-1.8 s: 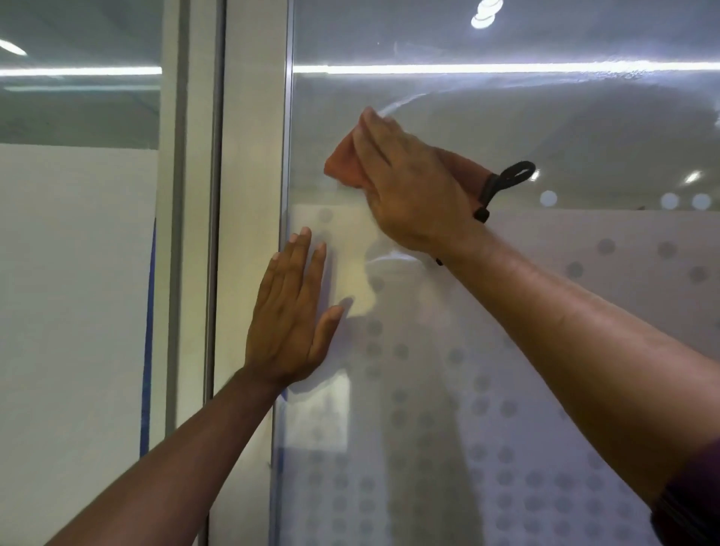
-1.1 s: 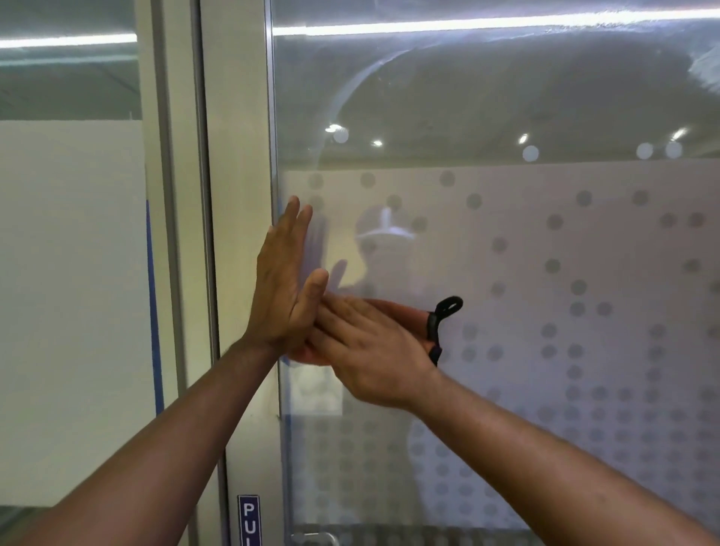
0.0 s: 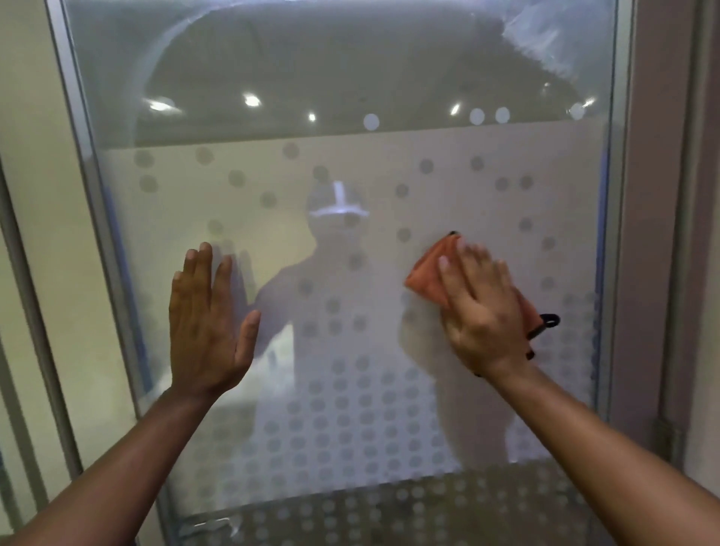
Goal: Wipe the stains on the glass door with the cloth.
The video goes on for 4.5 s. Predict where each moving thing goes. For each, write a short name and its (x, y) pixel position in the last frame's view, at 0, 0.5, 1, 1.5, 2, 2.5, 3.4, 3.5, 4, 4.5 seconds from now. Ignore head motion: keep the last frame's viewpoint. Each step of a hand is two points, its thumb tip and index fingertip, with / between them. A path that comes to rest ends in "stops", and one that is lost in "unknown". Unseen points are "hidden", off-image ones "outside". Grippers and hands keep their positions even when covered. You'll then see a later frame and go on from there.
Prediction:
orange cloth with black trim: (472, 295) (545, 352) (392, 389) (246, 460) (373, 475) (562, 350) (497, 118) (464, 111) (300, 111) (182, 174)
left hand: (250, 305)/(216, 256) (252, 305)/(219, 257) (250, 305)/(220, 257) (244, 313)/(214, 258) (288, 360)/(252, 307) (341, 344)/(308, 295) (346, 341)/(313, 292) (346, 341)/(314, 292) (345, 343)/(309, 291) (219, 343)/(163, 294)
right hand: (464, 293)/(462, 254) (525, 346)/(554, 311) (360, 386)/(385, 346) (218, 469)/(194, 432) (372, 482)/(343, 459) (541, 340)/(572, 304) (466, 88)/(508, 34) (435, 84)/(470, 27) (257, 100)/(257, 33) (150, 189)/(110, 136)

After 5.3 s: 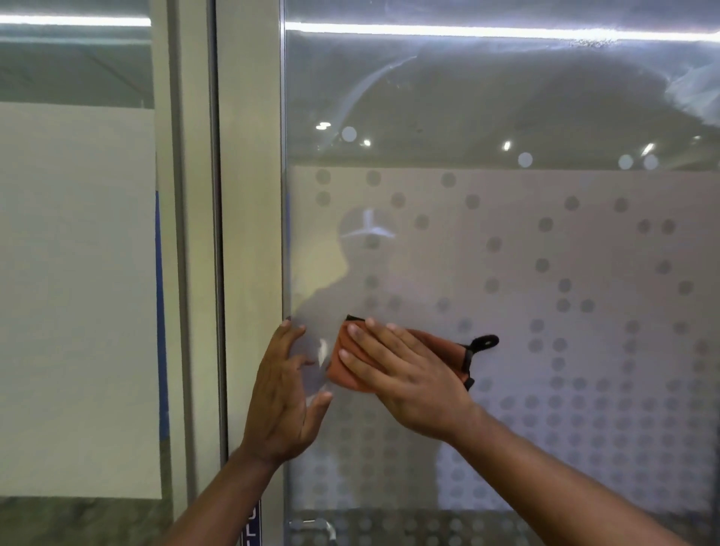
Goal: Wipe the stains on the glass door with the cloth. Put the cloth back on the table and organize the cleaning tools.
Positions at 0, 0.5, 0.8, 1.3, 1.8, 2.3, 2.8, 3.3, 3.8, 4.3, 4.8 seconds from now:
orange cloth with black trim: (399, 360) (417, 439) (416, 479) outside outside hidden hidden hidden hidden hidden hidden
left hand: (331, 381)/(313, 349) (339, 385)/(309, 328) (338, 394)/(314, 335) outside unknown
right hand: (376, 369)/(350, 343) (396, 445)/(370, 416) (412, 434)/(412, 391) (466, 488)/(464, 472) outside unknown

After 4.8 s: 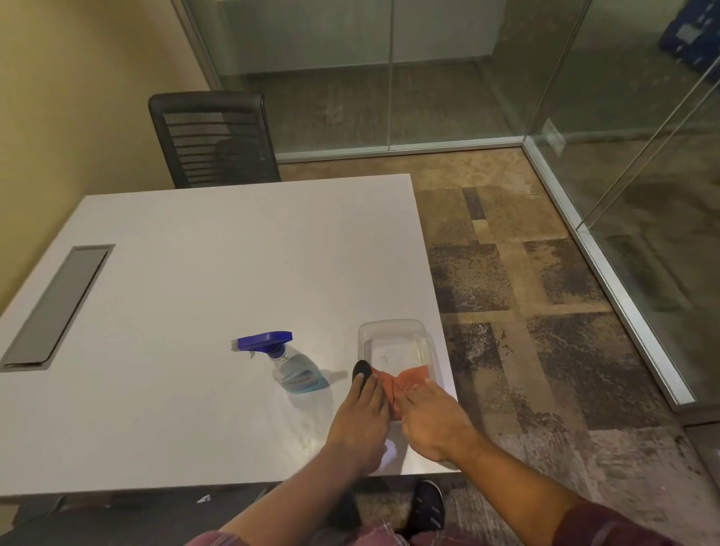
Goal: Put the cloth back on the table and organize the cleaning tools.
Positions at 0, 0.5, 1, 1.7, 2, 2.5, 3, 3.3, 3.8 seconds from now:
clear spray bottle with blue trigger: (290, 365) (290, 365) (290, 365) (292, 370) (302, 347) (376, 300) (397, 334) (398, 342) (399, 343)
left hand: (393, 435)/(392, 382) (390, 435)/(396, 385) (323, 399)/(317, 405) (290, 379)/(288, 362) (300, 359)/(294, 341) (374, 400)/(344, 335) (388, 415)/(368, 353) (388, 415)/(367, 354) (398, 399)/(383, 350)
right hand: (402, 410)/(398, 388) (400, 406)/(392, 387) (400, 392)/(394, 386) (287, 376)/(289, 345) (297, 350)/(299, 326) (378, 307)/(385, 286) (399, 339)/(404, 317) (400, 345)/(406, 324) (407, 366)/(431, 334)

